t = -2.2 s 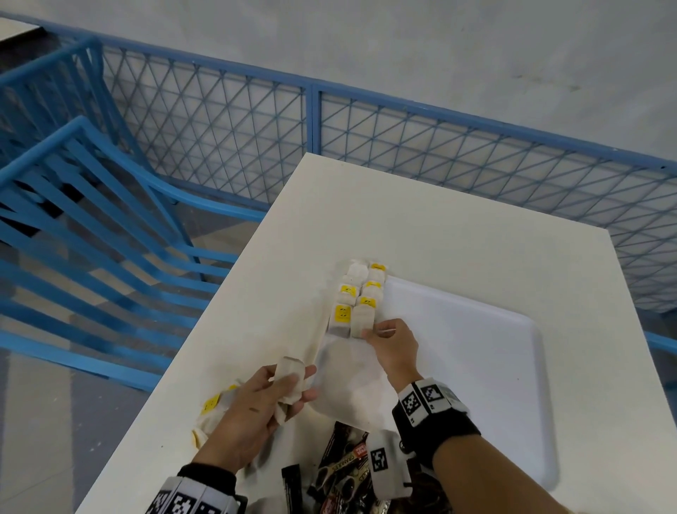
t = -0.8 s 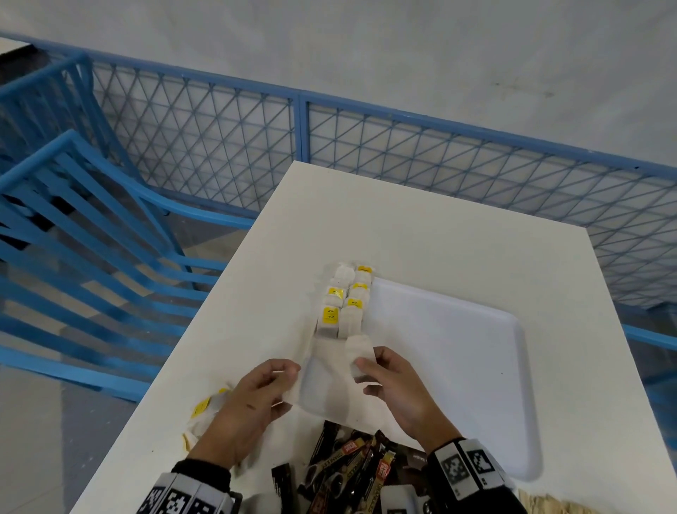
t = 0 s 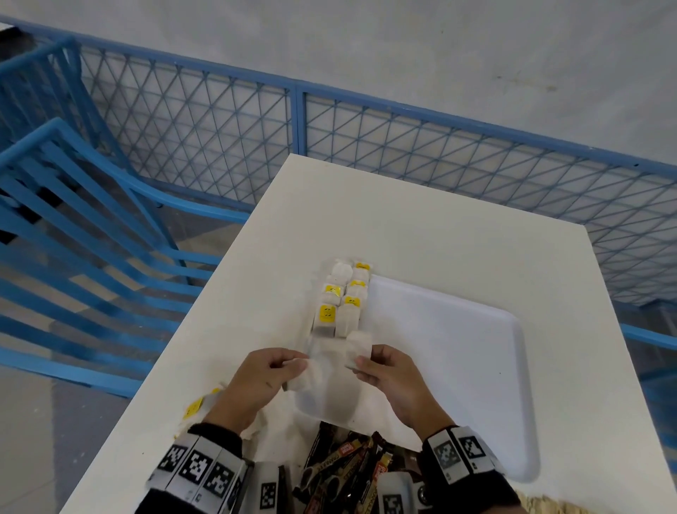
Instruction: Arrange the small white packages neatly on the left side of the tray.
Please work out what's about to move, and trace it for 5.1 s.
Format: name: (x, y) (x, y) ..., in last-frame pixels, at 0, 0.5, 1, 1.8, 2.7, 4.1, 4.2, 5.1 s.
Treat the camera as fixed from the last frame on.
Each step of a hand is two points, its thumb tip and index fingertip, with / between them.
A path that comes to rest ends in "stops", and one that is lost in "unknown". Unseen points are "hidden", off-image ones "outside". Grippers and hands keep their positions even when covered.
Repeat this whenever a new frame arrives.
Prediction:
white tea bag: (358, 348) (349, 331) (349, 331) (343, 331) stops
white tea bag: (300, 376) (324, 332) (317, 326) (320, 331) stops
bunch of white tea bags: (203, 410) (203, 410) (203, 410) (203, 410) (212, 437) (211, 437) (211, 435) (197, 473)
left hand: (303, 362)/(310, 361) (317, 328)/(318, 326) (313, 327)/(307, 324) (293, 333)/(287, 330) (197, 445)/(183, 435) (207, 475)/(212, 467) (224, 485)/(230, 474) (198, 485)/(202, 493)
right hand: (355, 359)/(355, 355) (348, 345)/(351, 342) (355, 344)/(363, 336) (343, 337)/(353, 331) (241, 424)/(251, 411) (240, 407)/(247, 390) (241, 417)/(248, 399) (224, 420)/(226, 411)

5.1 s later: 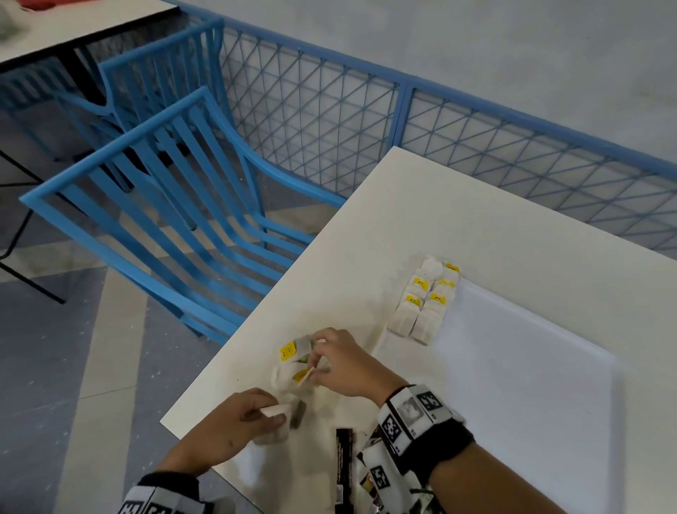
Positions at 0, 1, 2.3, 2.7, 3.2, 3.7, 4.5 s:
bunch of white tea bags: (284, 408) (303, 369) (417, 402) (368, 367) (389, 386) (369, 371) (318, 349)
white tea bag: hidden hidden hidden (450, 362) (421, 370) (402, 360) (397, 330)
left hand: (283, 419)/(286, 427) (311, 364)/(312, 347) (426, 363)/(433, 354) (378, 344)/(392, 342) (403, 366)/(408, 384) (381, 355)/(387, 370) (324, 334)/(346, 347)
right hand: (309, 372)/(310, 365) (353, 371)/(363, 364) (458, 379)/(448, 372) (459, 354)/(446, 347) (429, 355)/(436, 347) (408, 377)/(406, 356) (398, 329)/(399, 327)

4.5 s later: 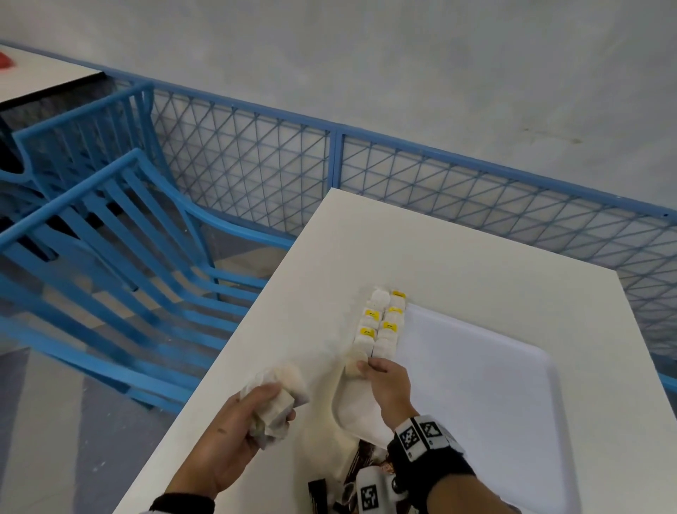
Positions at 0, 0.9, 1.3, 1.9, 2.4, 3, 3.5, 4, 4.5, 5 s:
bunch of white tea bags: (275, 404) (310, 403) (309, 406) (302, 410) (317, 411) (304, 412) (290, 408) (295, 401) (317, 410) (317, 413)
white tea bag: hidden (332, 382) (383, 372) (382, 365) (392, 366) stops
white tea bag: hidden hidden hidden hidden hidden (340, 405) (366, 376) (358, 374) (368, 382) (368, 382)
white tea bag: hidden hidden hidden hidden hidden hidden hidden hidden (330, 389) (355, 380)
left hand: (281, 385)/(304, 394) (327, 382)/(338, 391) (331, 389)/(338, 386) (318, 388)/(329, 389) (335, 388)/(340, 396) (328, 401)/(325, 401) (308, 398)/(312, 386) (311, 395)/(317, 378) (327, 415)/(343, 372) (350, 395)/(342, 389)
right hand: (357, 363)/(357, 362) (336, 381)/(338, 379) (386, 380)/(383, 379) (383, 373)/(387, 375) (349, 375)/(351, 387) (345, 411)/(342, 403) (363, 389)/(370, 388) (361, 380)/(370, 380) (334, 394)/(334, 383) (354, 395)/(354, 391)

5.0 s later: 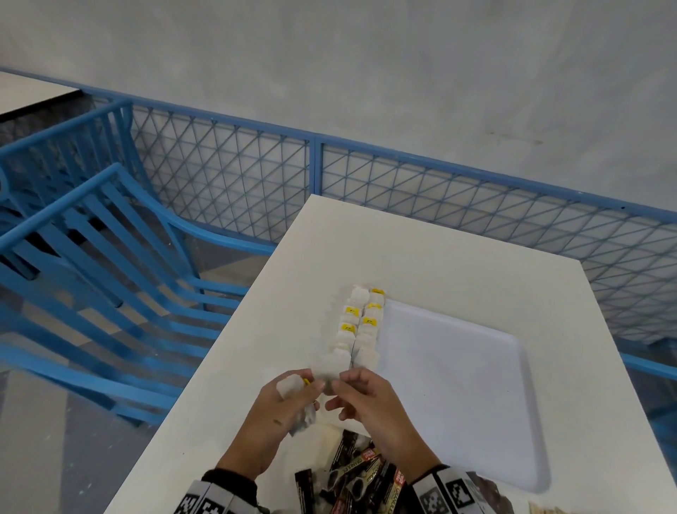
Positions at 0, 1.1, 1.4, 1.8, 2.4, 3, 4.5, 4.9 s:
bunch of white tea bags: (297, 402) (283, 402) (287, 401) (293, 393) (294, 401) (294, 402) (297, 418) (278, 414)
white tea bag: (331, 367) (362, 365) (360, 366) (363, 360) stops
white tea bag with yellow tag: hidden hidden hidden (303, 380) (322, 376) (319, 392) (362, 372) (362, 372)
white tea bag: hidden hidden hidden hidden hidden hidden (309, 404) (337, 384)
left hand: (327, 382)/(321, 379) (295, 384)/(300, 378) (302, 384)/(304, 375) (302, 376)/(311, 371) (309, 378)/(317, 368) (317, 380)/(318, 385) (304, 379)/(311, 384) (291, 412)/(294, 382)
right hand: (334, 383)/(334, 381) (363, 377)/(379, 368) (359, 379)/(372, 366) (357, 375)/(365, 370) (325, 386)/(332, 367) (327, 403)/(326, 399) (316, 405)/(316, 397) (342, 398)/(343, 396)

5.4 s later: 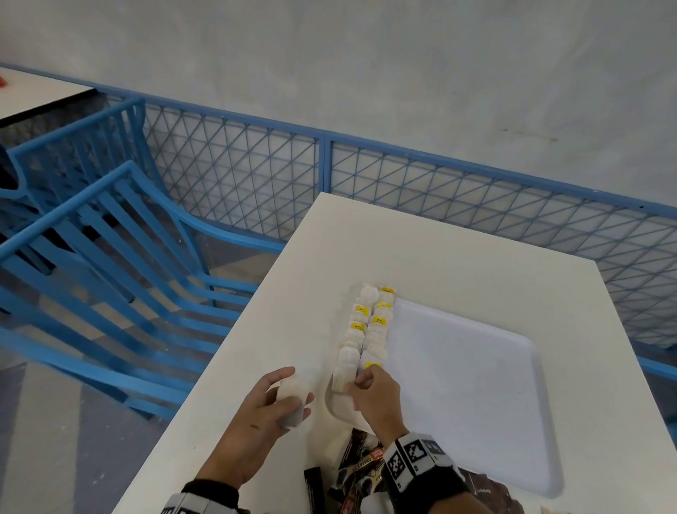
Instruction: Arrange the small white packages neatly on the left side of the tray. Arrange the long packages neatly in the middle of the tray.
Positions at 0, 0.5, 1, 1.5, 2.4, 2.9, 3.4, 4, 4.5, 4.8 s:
bunch of white tea bags: (292, 403) (322, 394) (337, 397) hidden hidden hidden hidden hidden hidden hidden
white tea bag: hidden hidden (353, 397) (400, 383) (369, 381) stops
white tea bag: hidden hidden (329, 398) (333, 396) (356, 395) stops
long black coffee sachet: (314, 491) (314, 491) (314, 491) (314, 491) (314, 491) (314, 491) outside (295, 489) hidden hidden
bunch of long black coffee sachets: (358, 472) (358, 472) (358, 472) (358, 472) (358, 472) (358, 472) (358, 472) (358, 472) (367, 486) (367, 482)
left hand: (298, 402)/(299, 375) (325, 390)/(330, 375) (317, 382)/(328, 378) (327, 404)/(338, 388) (352, 405)/(344, 391) (334, 402)/(328, 404) (316, 499)/(333, 471) (294, 501)/(292, 499) (372, 463)/(362, 448) (368, 474)/(360, 465)
right hand: (350, 385)/(357, 385) (322, 403)/(333, 398) (361, 404)/(349, 398) (400, 395)/(399, 396) (365, 397)/(385, 376) (399, 403)/(402, 403) (400, 509)/(375, 497) (408, 467)/(405, 457) (406, 504)/(380, 463) outside/(376, 512)

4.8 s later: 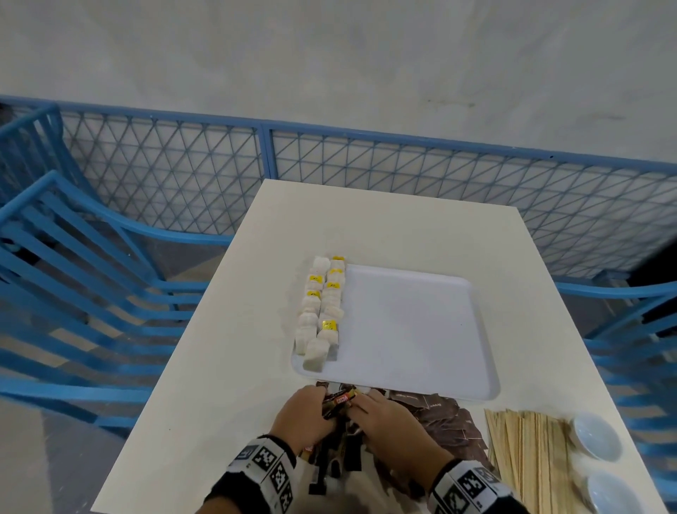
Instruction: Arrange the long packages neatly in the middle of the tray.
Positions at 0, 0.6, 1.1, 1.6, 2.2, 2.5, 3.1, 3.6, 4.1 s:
bunch of long black coffee sachets: (338, 424) (299, 380) (290, 375) (304, 389) (320, 332) (340, 335) (321, 310) (366, 315) (398, 329)
bunch of long black coffee sachets: hidden (363, 377) (381, 379) (368, 385) (347, 353) (362, 354) (374, 339) (424, 321) hidden
left hand: (336, 414)/(328, 409) (304, 391)/(296, 402) (309, 382)/(292, 392) (304, 407)/(293, 409) (337, 332)/(340, 327) (355, 339)/(357, 344) (342, 296)/(346, 312) (394, 318)/(397, 315) (421, 329)/(423, 318)
right hand: (370, 472)/(347, 443) (372, 360)/(365, 368) (375, 352)/(358, 361) (351, 368)/(358, 383) (336, 315)/(324, 317) (347, 322)/(335, 323) (342, 360)/(352, 330) (411, 305)/(408, 298) (436, 292)/(403, 285)

